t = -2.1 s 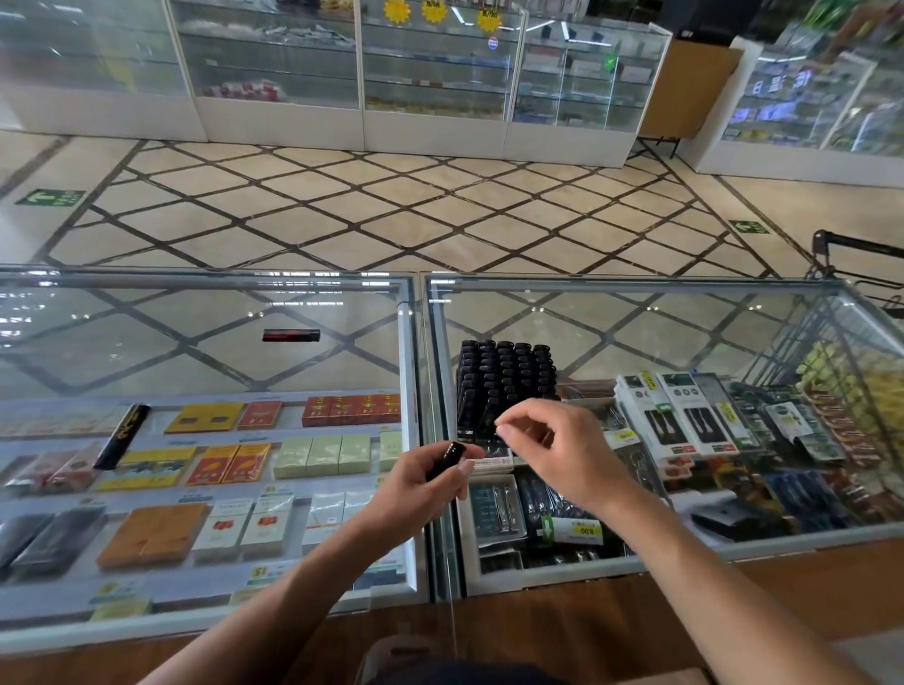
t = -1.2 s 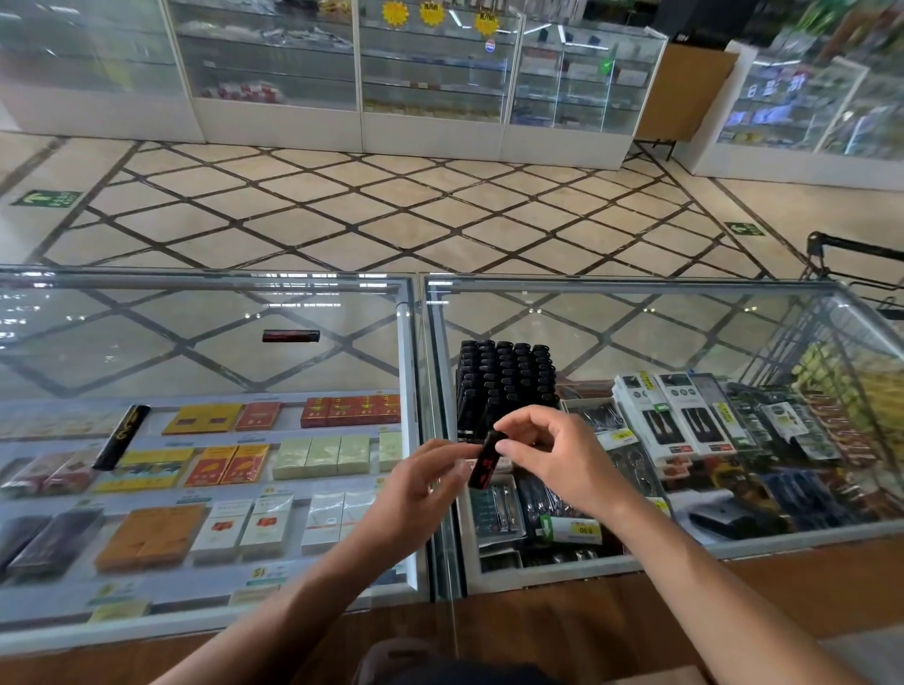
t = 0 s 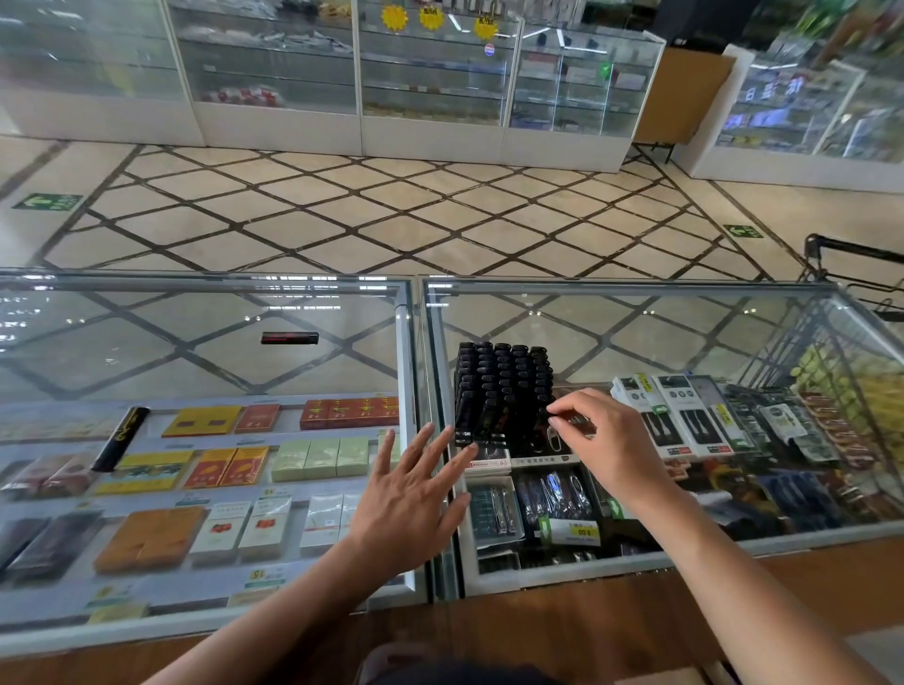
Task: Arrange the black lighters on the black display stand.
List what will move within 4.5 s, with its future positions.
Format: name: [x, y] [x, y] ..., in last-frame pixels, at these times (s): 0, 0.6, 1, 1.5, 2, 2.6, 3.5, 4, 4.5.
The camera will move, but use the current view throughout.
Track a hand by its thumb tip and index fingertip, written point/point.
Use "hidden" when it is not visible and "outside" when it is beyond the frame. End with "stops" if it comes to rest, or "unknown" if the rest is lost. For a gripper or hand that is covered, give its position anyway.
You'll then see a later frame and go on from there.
black lighter with gold print: [120, 439] [120, 439] [120, 439] [199, 369] [297, 337] [368, 401] [495, 472] [498, 464] [489, 459]
black lighter with red print: [290, 338] [290, 338] [290, 338] [290, 338] [308, 337] hidden hidden hidden [465, 458]
left hand: [468, 491]/[471, 438] [445, 485]/[446, 434] [218, 439]/[183, 392] [187, 390]/[194, 344] [299, 344]/[310, 316] [370, 409]/[373, 383] [498, 490]/[483, 465] [506, 477]/[490, 456] [495, 466]/[483, 470]
right hand: [555, 427]/[552, 412] [471, 498]/[478, 452] [471, 498]/[473, 461] [471, 497]/[473, 460] [469, 494]/[471, 459] [471, 493]/[472, 459] [484, 476]/[490, 467] [525, 454]/[517, 466] [491, 465]/[493, 467]

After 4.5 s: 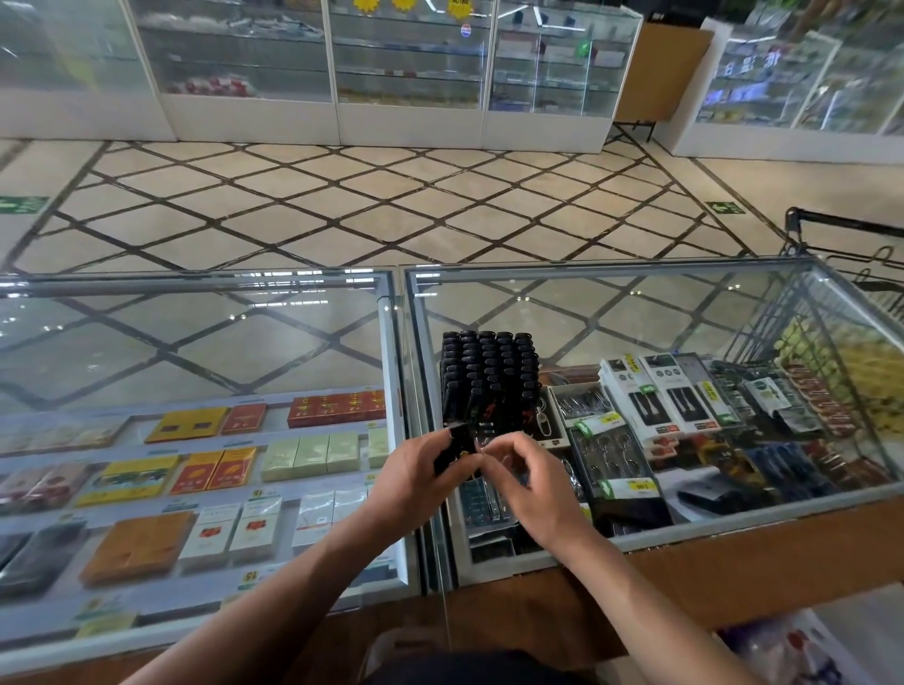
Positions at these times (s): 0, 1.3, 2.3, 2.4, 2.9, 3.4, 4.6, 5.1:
black lighter with gold print: [476, 449] [518, 374] [516, 390] hidden hidden hidden hidden hidden
black lighter with red print: [452, 449] [450, 466] [453, 465] [453, 467] [457, 467] [487, 447] [537, 410] [529, 415]
left hand: [483, 456]/[472, 459] [485, 458]/[484, 458] [486, 457]/[483, 458] [487, 460]/[483, 457] [476, 463]/[482, 413] [486, 460]/[479, 435] [480, 452]/[460, 475] [480, 450]/[460, 477]
right hand: [479, 454]/[482, 456] [523, 366]/[522, 355] [517, 389]/[518, 382] [515, 384]/[516, 379] [459, 458]/[462, 451] [520, 425]/[517, 412] [551, 413]/[558, 403] [538, 417]/[541, 399]

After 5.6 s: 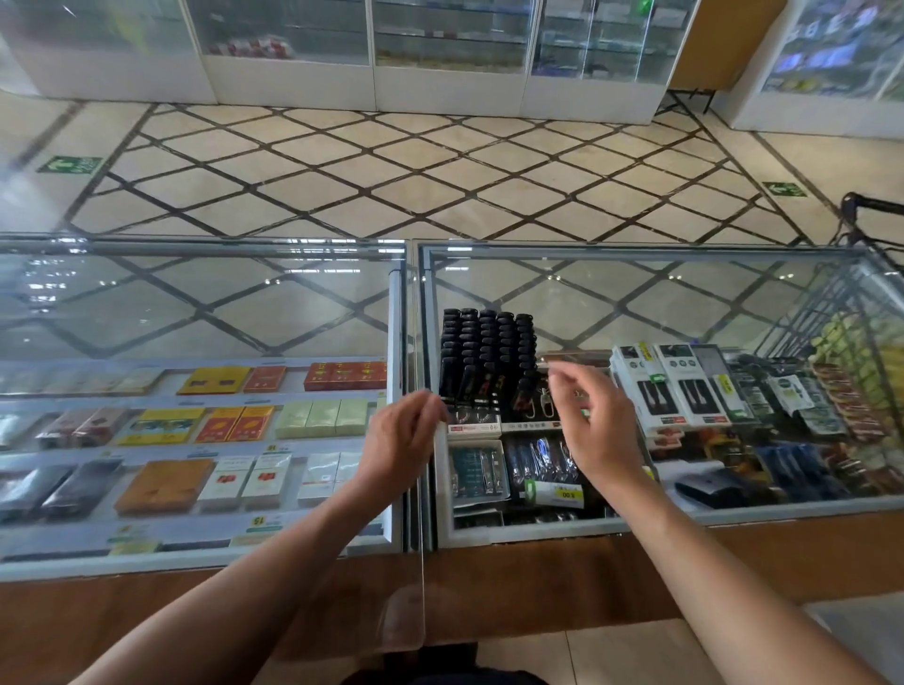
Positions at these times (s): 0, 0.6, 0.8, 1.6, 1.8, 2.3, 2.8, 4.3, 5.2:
black display stand of black lighters: [487, 360] [488, 361] [488, 360] [489, 360] [488, 362] [488, 363] [489, 364] [480, 357] [492, 341]
left hand: [435, 394]/[443, 419] [436, 318]/[466, 310] [441, 323]/[483, 322] [494, 390]/[457, 284] [486, 392]/[447, 295] [449, 300]/[469, 314] [446, 305]/[460, 311] [429, 316]/[485, 311] [433, 291]/[430, 276]
right hand: [554, 375]/[550, 362] [553, 325]/[530, 322] [558, 326]/[531, 322] [556, 262]/[495, 304] [539, 271]/[487, 321] [530, 275]/[483, 319] [546, 290]/[502, 306] [532, 306]/[495, 340] [536, 311]/[492, 319]

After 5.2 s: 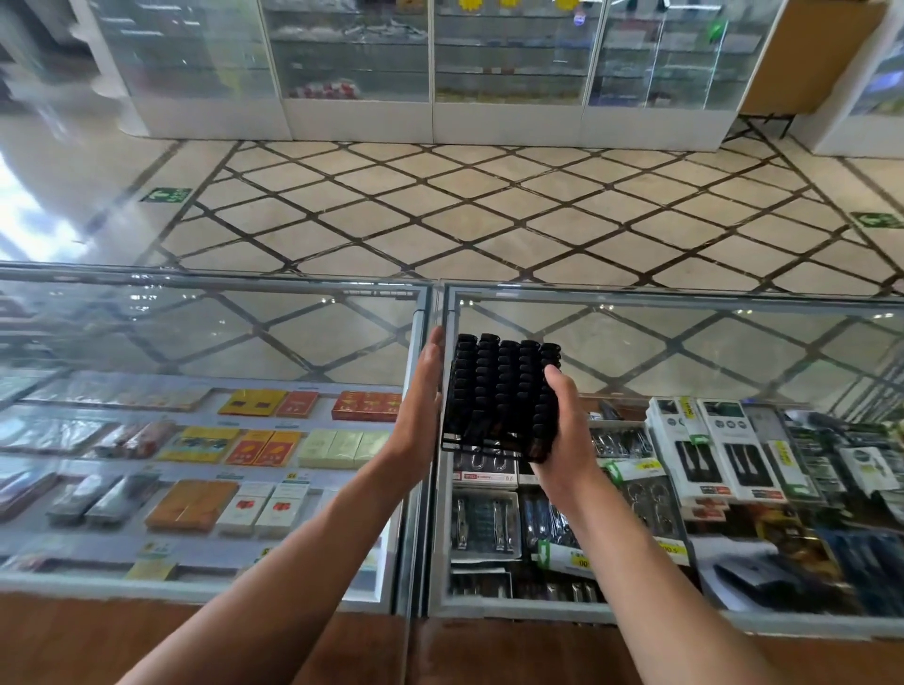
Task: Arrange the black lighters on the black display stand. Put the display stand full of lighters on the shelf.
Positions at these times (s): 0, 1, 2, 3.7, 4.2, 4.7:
black display stand of black lighters: [501, 395] [513, 484] outside hidden hidden hidden
left hand: [437, 345]/[441, 326] [505, 464]/[507, 395] outside unknown
right hand: [547, 369]/[503, 372] [557, 476]/[567, 439] outside unknown

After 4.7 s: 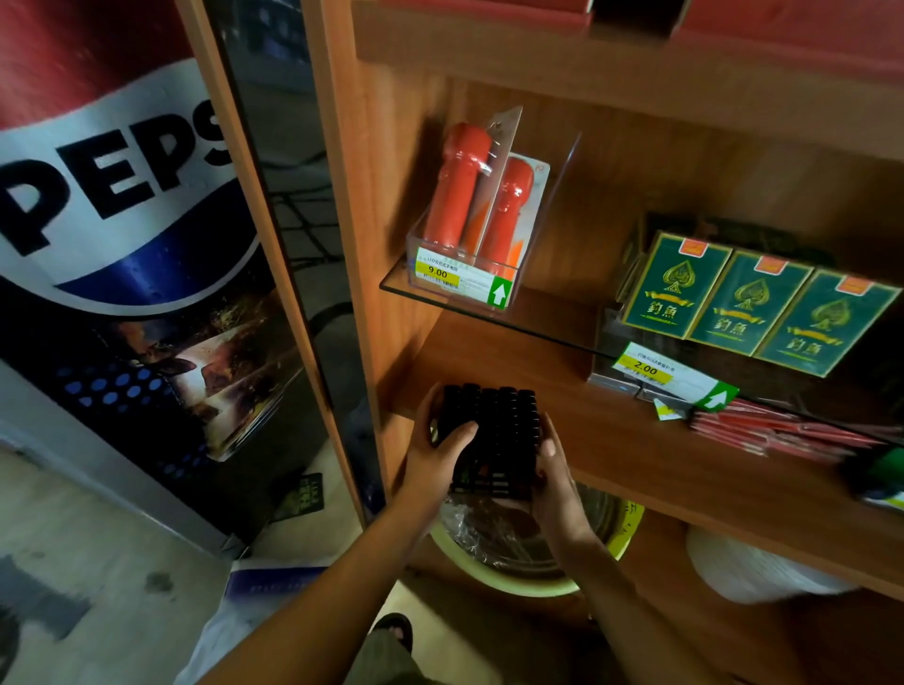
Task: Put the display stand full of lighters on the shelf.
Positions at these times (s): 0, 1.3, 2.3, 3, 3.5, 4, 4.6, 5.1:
black display stand of black lighters: [489, 439] [465, 398] [447, 371] [441, 378] [441, 378] hidden hidden hidden
left hand: [471, 423]/[446, 387] [416, 428]/[412, 414] [417, 457]/[414, 407] [451, 513]/[442, 449] [555, 677]/[582, 583] outside unknown
right hand: [528, 441]/[542, 416] [465, 455]/[504, 397] [450, 431]/[487, 371] [507, 489]/[530, 437] outside/[725, 631] unknown

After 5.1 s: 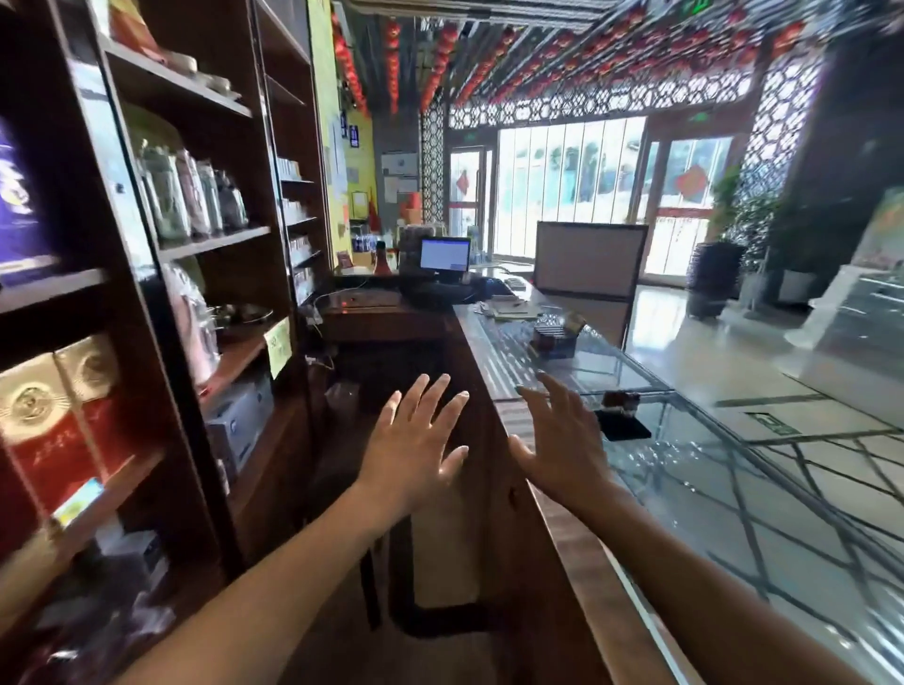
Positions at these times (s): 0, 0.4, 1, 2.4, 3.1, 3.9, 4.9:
black grid stand with red lighters: [621, 421] [621, 421] [621, 421] [618, 416] [626, 415] [689, 482] outside
left hand: [463, 451]/[456, 395] [518, 387]/[518, 351] [606, 370]/[613, 345] [619, 374]/[630, 398] [630, 385]/[639, 393] [698, 441]/[715, 451] unknown
right hand: [510, 443]/[522, 392] [550, 390]/[564, 356] [630, 377]/[650, 357] [621, 416]/[652, 423] [603, 414]/[641, 411] [654, 473]/[708, 482] outside

